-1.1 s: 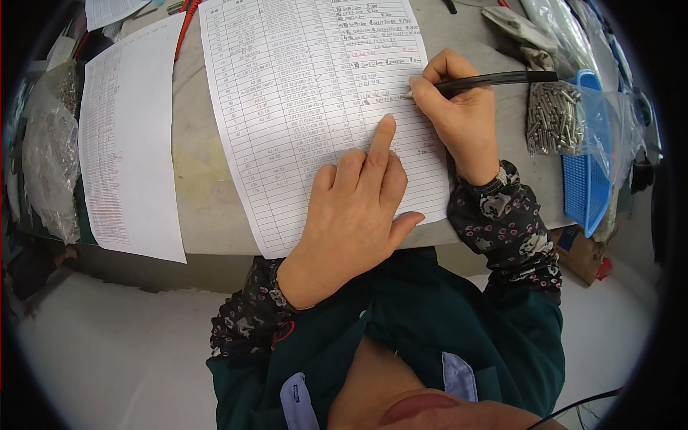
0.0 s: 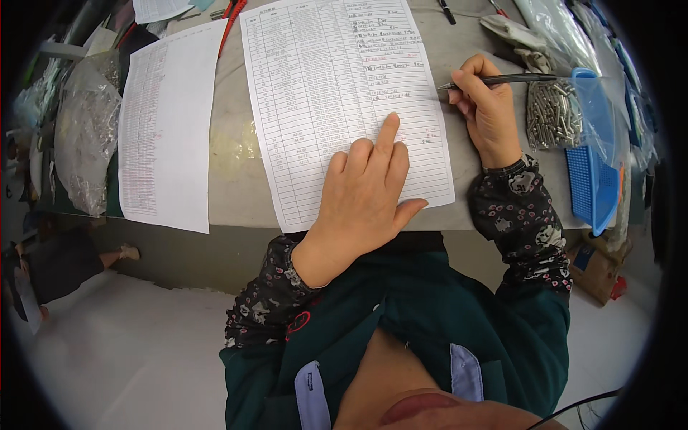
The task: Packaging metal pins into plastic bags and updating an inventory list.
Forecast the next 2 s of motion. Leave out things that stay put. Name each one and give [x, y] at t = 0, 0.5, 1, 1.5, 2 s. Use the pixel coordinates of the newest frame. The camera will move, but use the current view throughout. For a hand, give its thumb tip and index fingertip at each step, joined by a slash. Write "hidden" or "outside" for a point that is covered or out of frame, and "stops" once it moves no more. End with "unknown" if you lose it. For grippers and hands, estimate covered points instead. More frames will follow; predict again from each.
black pen: [498, 80] [515, 82] stops
left hand: [413, 209]/[399, 152] [313, 226]/[297, 207] [295, 222]/[277, 204] [300, 221]/[282, 202] [307, 221]/[289, 203]
right hand: [453, 71]/[459, 81] [480, 52]/[476, 54] [481, 48]/[472, 49] [482, 49]/[474, 48] [484, 53]/[474, 53]

